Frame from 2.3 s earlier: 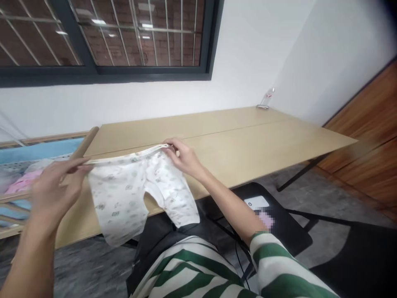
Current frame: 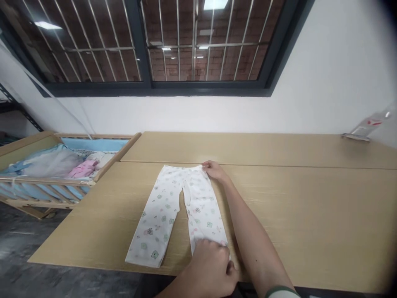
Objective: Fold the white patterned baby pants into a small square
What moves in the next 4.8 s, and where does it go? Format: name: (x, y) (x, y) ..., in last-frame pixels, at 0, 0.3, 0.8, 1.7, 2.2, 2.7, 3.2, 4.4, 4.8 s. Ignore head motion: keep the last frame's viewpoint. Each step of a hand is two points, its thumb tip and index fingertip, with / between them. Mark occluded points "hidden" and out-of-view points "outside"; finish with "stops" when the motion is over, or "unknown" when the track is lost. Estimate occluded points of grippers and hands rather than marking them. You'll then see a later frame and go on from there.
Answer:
white patterned baby pants: (179, 207) (177, 206) (160, 211) (152, 202) (158, 216) (172, 210) (176, 203) (186, 199) (180, 195)
left hand: (231, 264)/(224, 265) (219, 250)/(218, 269) (153, 246)/(150, 275) (148, 274)/(145, 251) unknown
right hand: (201, 167)/(202, 165) (201, 166)/(202, 163) (171, 159)/(173, 156) (121, 239)/(110, 220) (149, 202)/(146, 189) (169, 174)/(165, 166) (180, 251)/(175, 238) (193, 179)/(196, 175) (178, 202)/(172, 184)

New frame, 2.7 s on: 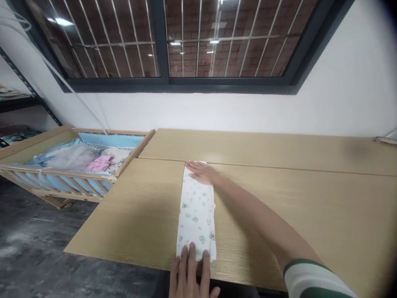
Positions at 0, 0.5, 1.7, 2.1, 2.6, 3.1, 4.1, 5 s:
white patterned baby pants: (197, 211) (205, 205) (209, 201) (209, 198) (207, 195) (208, 202) (209, 186) (208, 180)
left hand: (217, 275)/(209, 251) (192, 259)/(198, 244) (200, 178)/(200, 175) (218, 231)/(211, 212) (218, 248)/(211, 224) (199, 230)/(205, 224) (203, 188)/(199, 177) (215, 194)/(210, 174)
right hand: (190, 174)/(185, 166) (215, 256)/(206, 241) (216, 181)/(219, 177) (208, 205)/(201, 186) (200, 212)/(190, 199) (208, 186)/(203, 174) (218, 186)/(216, 183) (204, 192)/(201, 176)

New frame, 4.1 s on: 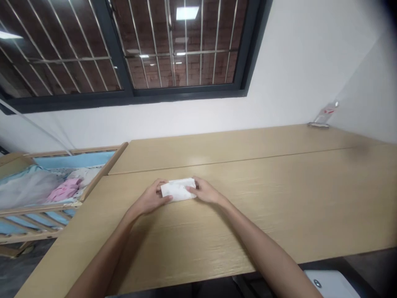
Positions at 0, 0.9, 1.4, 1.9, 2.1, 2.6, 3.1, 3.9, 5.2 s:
white patterned baby pants: (179, 190) (179, 184) (181, 187) (180, 187) (182, 186) (186, 189) (186, 195) (181, 197) (186, 196)
left hand: (172, 193)/(169, 183) (186, 196)/(180, 178) (183, 198)/(174, 182) (180, 200)/(177, 186) (176, 197)/(178, 185) (174, 197)/(174, 186) (179, 202)/(179, 197) (200, 231)/(196, 209) (179, 198)/(174, 204)
right hand: (186, 187)/(187, 185) (177, 196)/(173, 181) (185, 188)/(185, 177) (187, 197)/(184, 178) (192, 193)/(185, 177) (192, 176)/(197, 168) (188, 181)/(187, 174) (181, 196)/(172, 187) (190, 185)/(187, 181)

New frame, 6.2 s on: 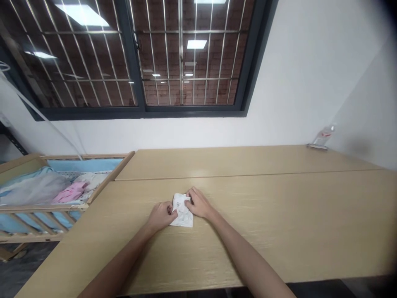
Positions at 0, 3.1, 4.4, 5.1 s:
white patterned baby pants: (182, 210) (123, 290) (180, 225) (176, 229)
left hand: (175, 211)/(171, 214) (66, 239)/(72, 235) (176, 202)/(172, 192) (231, 291)/(222, 275)
right hand: (187, 200)/(187, 197) (182, 237)/(166, 240) (197, 190)/(194, 186) (197, 190)/(198, 187)

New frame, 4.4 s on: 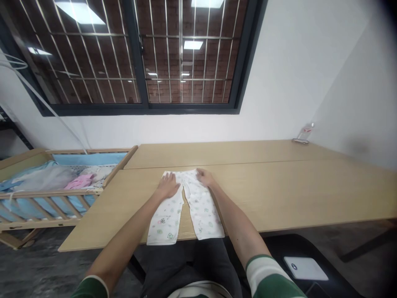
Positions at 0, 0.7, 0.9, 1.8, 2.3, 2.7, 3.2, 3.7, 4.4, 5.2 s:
white patterned baby pants: (184, 203) (182, 203) (182, 204) (169, 208) (168, 210) (166, 204) (168, 210) (171, 208) (183, 202) (182, 218)
left hand: (181, 183)/(177, 177) (226, 237)/(219, 231) (225, 237)/(220, 233) (169, 234)/(169, 246) (154, 239)/(155, 251) (167, 254)/(164, 236) (170, 253)/(169, 231) (175, 250)/(172, 230) (195, 246)/(186, 225) (172, 256)/(177, 248)
right hand: (197, 175)/(195, 172) (198, 174)/(199, 172) (198, 176)/(199, 173) (166, 174)/(167, 169) (163, 177)/(161, 175) (147, 220)/(141, 205) (156, 202)/(153, 192) (165, 179)/(166, 171) (182, 196)/(179, 195) (199, 248)/(191, 249)

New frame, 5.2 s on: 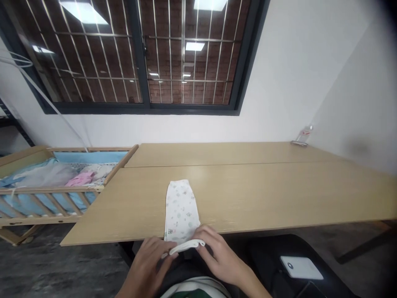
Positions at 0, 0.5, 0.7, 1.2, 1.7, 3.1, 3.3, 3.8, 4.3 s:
white patterned baby pants: (182, 215) (181, 199) (182, 198) (181, 197) (180, 200) (181, 195) (181, 191) stops
left hand: (172, 250)/(177, 243) (175, 178)/(173, 179) (176, 178)/(174, 176) (194, 233)/(184, 217) (194, 229)/(185, 214) (172, 198)/(172, 199) (170, 191)/(169, 194) (174, 189)/(169, 182) (184, 196)/(175, 185)
right hand: (198, 243)/(190, 245) (187, 180)/(189, 175) (186, 183)/(188, 177) (169, 216)/(159, 203) (176, 191)/(177, 181) (189, 192)/(188, 190) (188, 187)/(190, 188) (188, 186)/(189, 176) (181, 194)/(179, 184)

